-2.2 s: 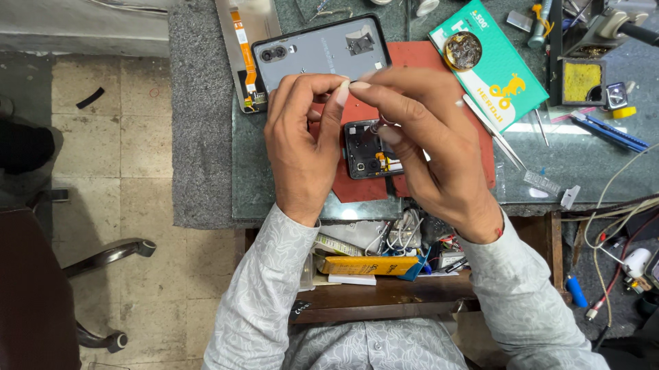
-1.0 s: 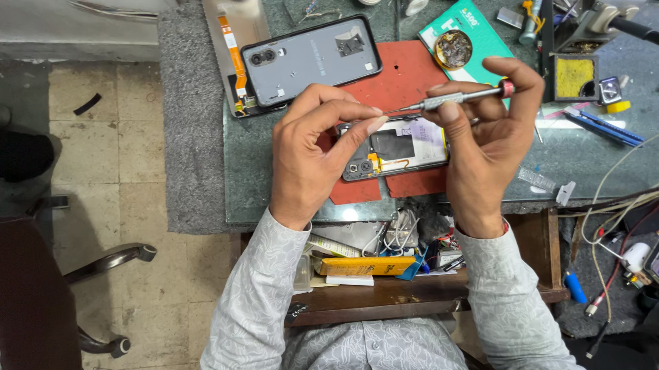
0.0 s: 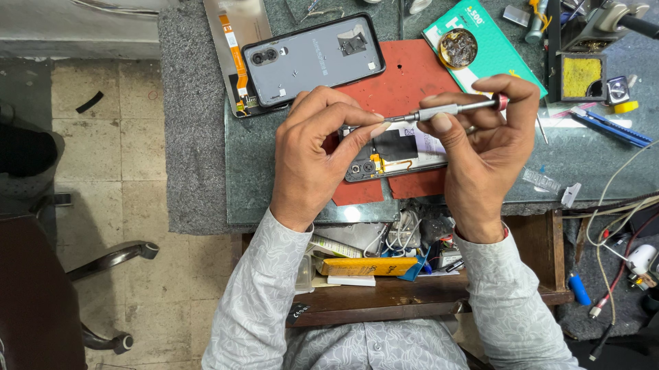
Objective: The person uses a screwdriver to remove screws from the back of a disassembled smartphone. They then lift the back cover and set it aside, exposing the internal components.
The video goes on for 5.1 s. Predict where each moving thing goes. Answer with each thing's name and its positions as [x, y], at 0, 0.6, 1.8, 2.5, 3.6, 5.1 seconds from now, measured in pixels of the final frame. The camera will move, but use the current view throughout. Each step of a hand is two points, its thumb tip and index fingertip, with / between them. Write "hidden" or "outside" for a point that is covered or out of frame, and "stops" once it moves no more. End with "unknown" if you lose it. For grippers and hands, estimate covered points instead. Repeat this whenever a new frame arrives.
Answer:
silver precision screwdriver with red cap: [446, 111] [382, 169] [384, 159] [376, 150] [372, 150] [530, 114]
left hand: [378, 128]/[378, 117] [322, 84]/[330, 67] [325, 89]/[335, 78] [328, 86]/[337, 75] [321, 87]/[331, 75] [384, 117]/[377, 95]
right hand: [440, 113]/[482, 90] [382, 169]/[395, 142] [381, 161]/[389, 127] [387, 158]/[378, 126] [373, 163]/[374, 127] [526, 111]/[577, 99]

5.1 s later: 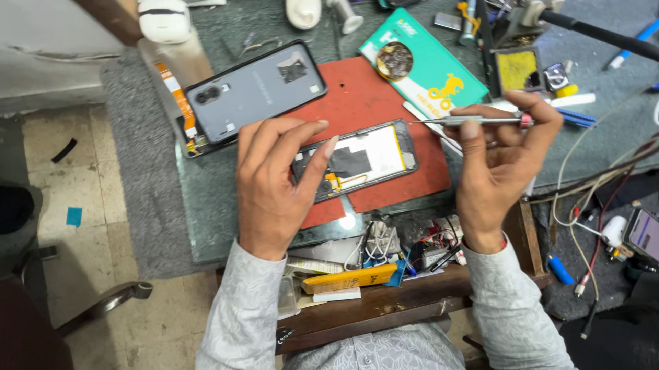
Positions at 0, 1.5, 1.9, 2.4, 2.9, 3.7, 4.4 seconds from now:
silver precision screwdriver with red cap: [472, 121] [422, 145] [407, 152] [409, 152] [451, 121] [442, 114] [420, 109]
left hand: [331, 145]/[319, 126] [355, 170]/[345, 145] [348, 165]/[344, 153] [344, 168]/[344, 155] [356, 168]/[339, 127] [341, 150]/[331, 128] [330, 146]/[327, 130]
right hand: [467, 119]/[511, 103] [418, 148]/[449, 137] [407, 154]/[438, 141] [407, 156]/[440, 142] [440, 124]/[490, 98] [436, 112]/[472, 83] [422, 92]/[430, 71]

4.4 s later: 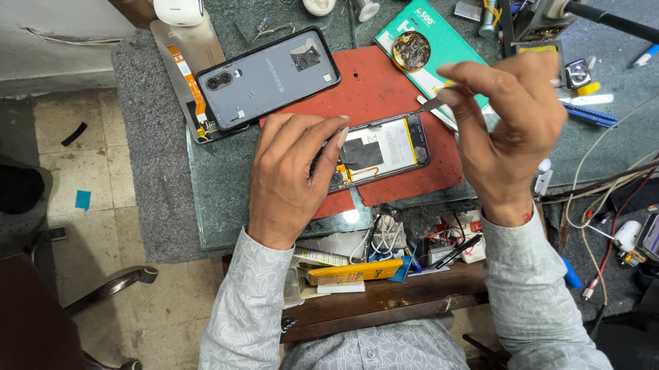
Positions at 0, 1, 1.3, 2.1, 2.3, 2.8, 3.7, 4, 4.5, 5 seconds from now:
silver precision screwdriver with red cap: [438, 101] [439, 88] [325, 81] [371, 101] [390, 119] [393, 124] [394, 130] [395, 133] [463, 103] [458, 101]
left hand: [343, 137]/[340, 121] [324, 125]/[320, 106] [213, 118]/[171, 95] [326, 128]/[296, 88] [334, 133]/[317, 110] [333, 134]/[323, 126] [343, 139]/[336, 124] [341, 140]/[336, 130] [319, 120]/[307, 130] [331, 125]/[318, 125]
right hand: [440, 83]/[450, 61] [437, 85]/[452, 38] [321, 86]/[336, 65] [373, 105]/[400, 94] [395, 124]/[423, 113] [398, 128]/[426, 118] [397, 135]/[420, 115] [397, 137]/[419, 118] [471, 96]/[498, 64] [463, 93]/[483, 63]

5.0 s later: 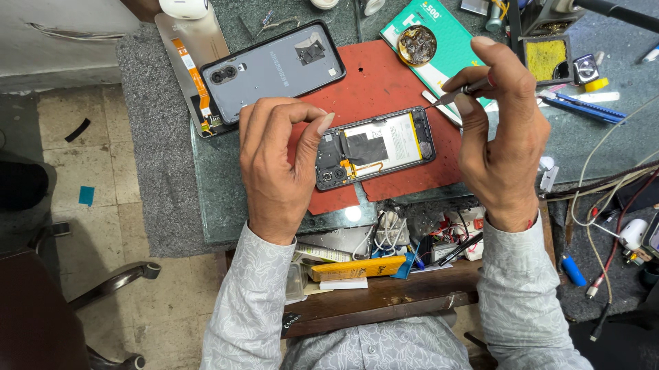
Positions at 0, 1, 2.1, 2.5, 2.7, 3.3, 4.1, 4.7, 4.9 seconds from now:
silver precision screwdriver with red cap: [458, 94] [446, 90] [422, 115] [419, 122] [424, 118] [480, 101] [477, 101] stops
left hand: [330, 119]/[317, 119] [340, 126]/[330, 123] [347, 139]/[341, 131] [350, 144]/[343, 136] [354, 149]/[345, 128] [333, 121]/[331, 108] [341, 125]/[338, 114] stops
right hand: [464, 86]/[484, 54] [457, 75]/[460, 47] [420, 120]/[455, 95] [422, 122]/[450, 111] [430, 118]/[465, 92] [475, 96]/[516, 66] [470, 95]/[512, 63] stops

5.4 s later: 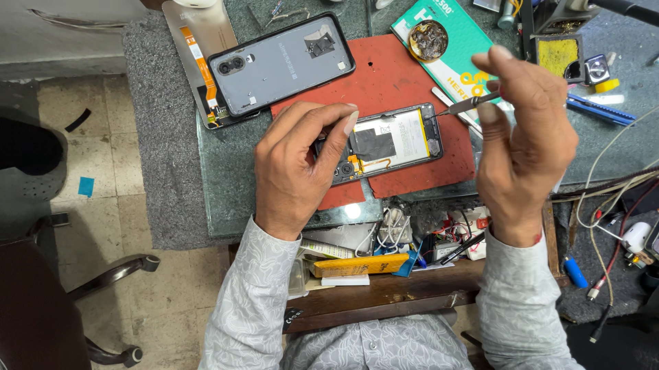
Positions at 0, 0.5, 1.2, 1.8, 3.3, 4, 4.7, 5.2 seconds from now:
silver precision screwdriver with red cap: [474, 102] [469, 100] [470, 103] [321, 77] [500, 140] [505, 142] [468, 122] [468, 123]
left hand: [354, 122]/[350, 112] [352, 120]/[349, 110] [347, 118]/[343, 109] [194, 111]/[179, 87] [337, 109]/[335, 103] stops
right hand: [475, 97]/[494, 65] [466, 98]/[481, 73] [471, 88]/[492, 62] [312, 85]/[332, 63] [491, 141]/[532, 138] [488, 141]/[534, 137] [480, 115]/[481, 87] [476, 114]/[480, 87]

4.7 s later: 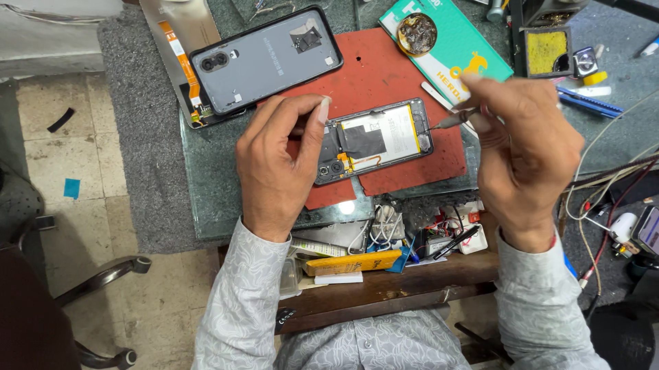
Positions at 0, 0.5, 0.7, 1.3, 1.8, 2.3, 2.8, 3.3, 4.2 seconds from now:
silver precision screwdriver with red cap: [459, 118] [460, 118] [458, 121] [369, 67] [253, 60] [393, 47] [411, 104] [415, 108] [506, 124]
left hand: [324, 108]/[322, 103] [325, 110]/[322, 105] [323, 109]/[322, 105] [164, 115]/[153, 88] [136, 124]/[142, 95] [289, 100]/[270, 81] [351, 130]/[341, 109] [347, 126]/[342, 118] [358, 130]/[339, 90]
right hand: [471, 111]/[473, 82] [468, 109]/[471, 81] [464, 111]/[467, 94] [354, 76]/[384, 47] [247, 68]/[260, 42] [386, 43]/[427, 17] [419, 99]/[449, 87] [416, 107]/[451, 95] [497, 123]/[558, 92]

